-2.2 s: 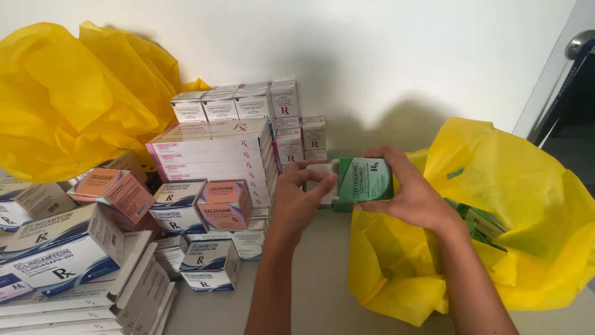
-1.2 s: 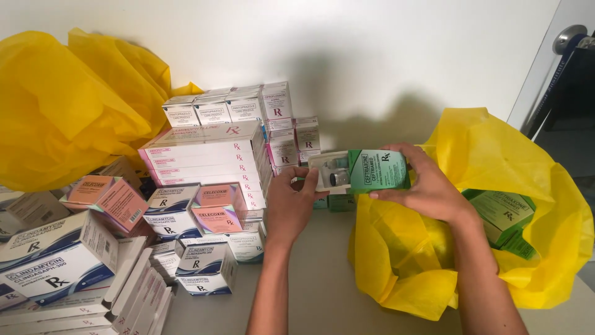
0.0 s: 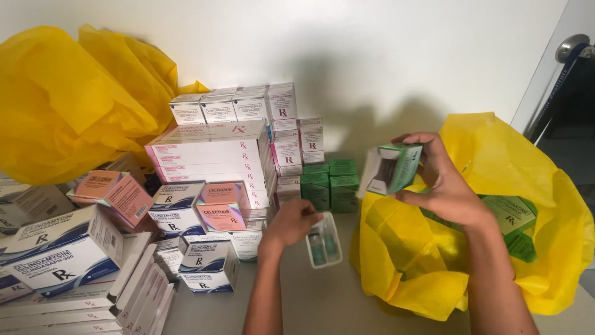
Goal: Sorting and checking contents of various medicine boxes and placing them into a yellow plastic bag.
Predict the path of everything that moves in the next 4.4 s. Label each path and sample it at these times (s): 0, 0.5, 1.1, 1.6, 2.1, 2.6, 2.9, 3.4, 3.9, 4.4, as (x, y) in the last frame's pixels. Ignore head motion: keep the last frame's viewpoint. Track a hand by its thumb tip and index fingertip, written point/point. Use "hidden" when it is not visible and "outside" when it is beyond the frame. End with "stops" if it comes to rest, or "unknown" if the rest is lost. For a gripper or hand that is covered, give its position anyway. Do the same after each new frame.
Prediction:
green ceftriaxone carton: (394, 168) (398, 165) (392, 158) (394, 165) (394, 154) (403, 139) (398, 136) (377, 154) (431, 115) (332, 184)
white plastic tray with vials: (323, 241) (325, 259) (325, 259) (325, 259) (325, 259) (325, 259) (325, 259) (325, 259) (325, 259) (325, 265)
folded paper leaflet: hidden hidden hidden hidden hidden hidden hidden hidden (342, 189) (325, 248)
left hand: (321, 216)/(313, 217) (330, 216)/(325, 213) (342, 178)/(357, 160) (344, 197)/(359, 193) (351, 181)/(358, 170) (354, 176)/(372, 167) (360, 175)/(373, 153) (367, 178)/(371, 162) (336, 196)/(340, 186) (324, 257)/(322, 241)
right hand: (395, 197)/(403, 144) (392, 195)/(417, 137) (377, 175)/(424, 129) (399, 157)/(431, 128) (404, 153)/(436, 121) (416, 147)/(435, 116) (412, 146)/(429, 117) (399, 161)/(405, 130) (405, 149)/(419, 132) (333, 214)/(340, 185)

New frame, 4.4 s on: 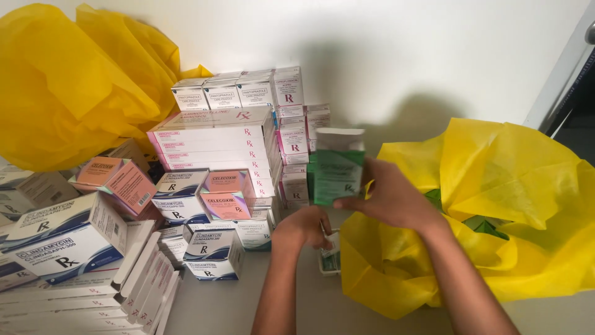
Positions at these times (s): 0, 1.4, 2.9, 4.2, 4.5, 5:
green ceftriaxone carton: (338, 173) (343, 227) (320, 251) stops
white plastic tray with vials: (330, 255) (318, 239) (320, 179) (349, 147) stops
folded paper leaflet: (330, 238) (319, 225) (356, 140) hidden hidden hidden
left hand: (328, 247)/(327, 231) (320, 233)/(311, 212) (306, 147)/(316, 163) (336, 165)/(339, 151) stops
right hand: (339, 204)/(346, 174) (340, 239)/(361, 237) (366, 147)/(362, 153) (352, 164)/(341, 159) (352, 164)/(341, 161) (358, 157)/(350, 139)

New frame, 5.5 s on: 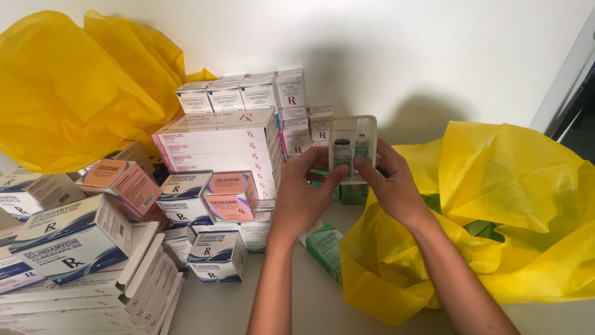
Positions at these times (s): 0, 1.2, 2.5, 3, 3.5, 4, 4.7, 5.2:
green ceftriaxone carton: (324, 250) (324, 250) (324, 250) (317, 249) (310, 241) (321, 213) (327, 209) (326, 211)
white plastic tray with vials: (352, 149) (336, 154) (316, 162) (286, 143) (293, 143) (303, 148) (323, 153) (312, 160)
folded paper leaflet: hidden (367, 148) (325, 172) (297, 150) (305, 151) (313, 154) (333, 159) (324, 165)
left hand: (345, 168)/(342, 155) (334, 168)/(326, 156) (323, 177)/(309, 156) (295, 155)/(279, 143) (304, 154)/(289, 130) (315, 159)/(301, 131) (334, 163)/(318, 140) (326, 170)/(308, 146)
right hand: (358, 161)/(353, 138) (369, 154)/(374, 136) (333, 179)/(327, 153) (318, 245)/(304, 227) (311, 241)/(304, 219) (322, 213)/(310, 190) (333, 213)/(326, 193) (331, 215)/(323, 192)

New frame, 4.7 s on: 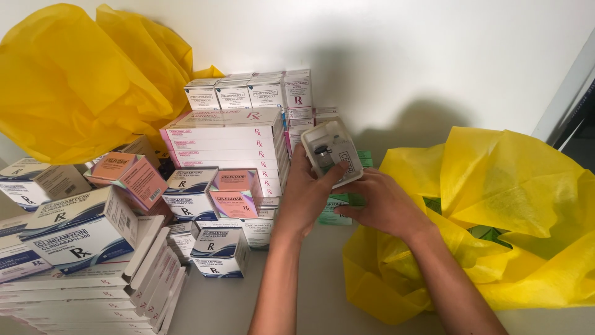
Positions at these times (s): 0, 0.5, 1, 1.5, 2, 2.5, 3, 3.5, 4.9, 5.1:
green ceftriaxone carton: (335, 208) (334, 210) (330, 210) (332, 211) (334, 209) (336, 207) (337, 202) (341, 194) (349, 180) (350, 179)
white plastic tray with vials: (332, 154) (321, 160) (312, 166) (317, 172) (317, 170) (325, 174) (327, 172) (329, 168) hidden hidden
folded paper leaflet: (342, 160) (332, 166) (322, 170) (326, 174) (324, 172) (332, 175) (333, 173) hidden hidden hidden
left hand: (343, 164)/(327, 140) (334, 170)/(317, 146) (324, 174)/(310, 154) (328, 183)/(313, 157) (324, 178)/(309, 153) (330, 184)/(318, 163) (328, 173)/(323, 161) (335, 172)/(327, 162) (334, 159)/(335, 150) (335, 161)/(337, 152)
right hand: (339, 213)/(333, 193) (338, 215)/(330, 192) (335, 214)/(329, 187) (335, 214)/(347, 187) (337, 210)/(351, 186) (341, 206)/(346, 178) (343, 200)/(350, 167) (345, 193)/(351, 162) (354, 178)/(365, 155) (354, 179)/(369, 152)

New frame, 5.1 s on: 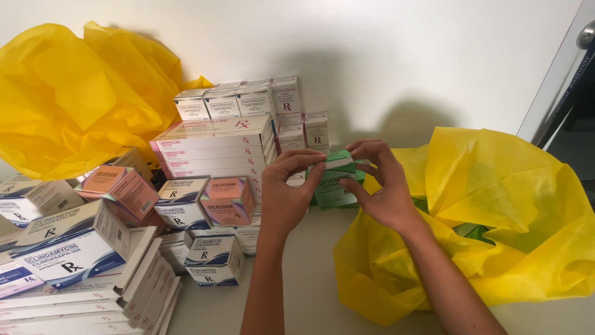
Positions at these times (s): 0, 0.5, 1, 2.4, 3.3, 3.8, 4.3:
green ceftriaxone carton: (336, 183) (335, 184) (337, 183) (376, 181) (514, 182) (509, 198) (514, 202)
left hand: (322, 165)/(324, 156) (325, 175)/(332, 162) (326, 179)/(339, 162) (362, 170)/(344, 153) (396, 258)/(419, 252) (424, 267)/(424, 257) (481, 275)/(485, 236)
right hand: (343, 181)/(356, 155) (343, 182)/(347, 159) (347, 184)/(354, 166) (384, 183)/(384, 142) (516, 184)/(537, 158) (505, 200)/(515, 171) (508, 210)/(524, 184)

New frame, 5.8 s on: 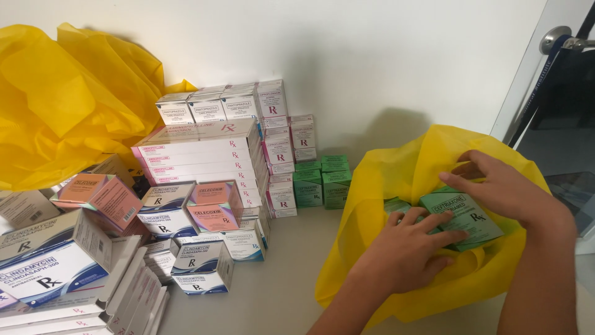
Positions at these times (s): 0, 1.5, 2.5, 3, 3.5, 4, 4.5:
left hand: (448, 264)/(464, 239) (444, 264)/(458, 234) (437, 247)/(454, 220) (330, 199)/(332, 179) (335, 210)/(336, 180) (330, 205)/(332, 192) (324, 189)/(311, 178)
right hand: (444, 177)/(461, 172) (450, 193)/(463, 172) (436, 196)/(441, 190) (358, 195)/(355, 188) (354, 205)/(350, 193) (353, 207)/(350, 193) (353, 202)/(360, 157)

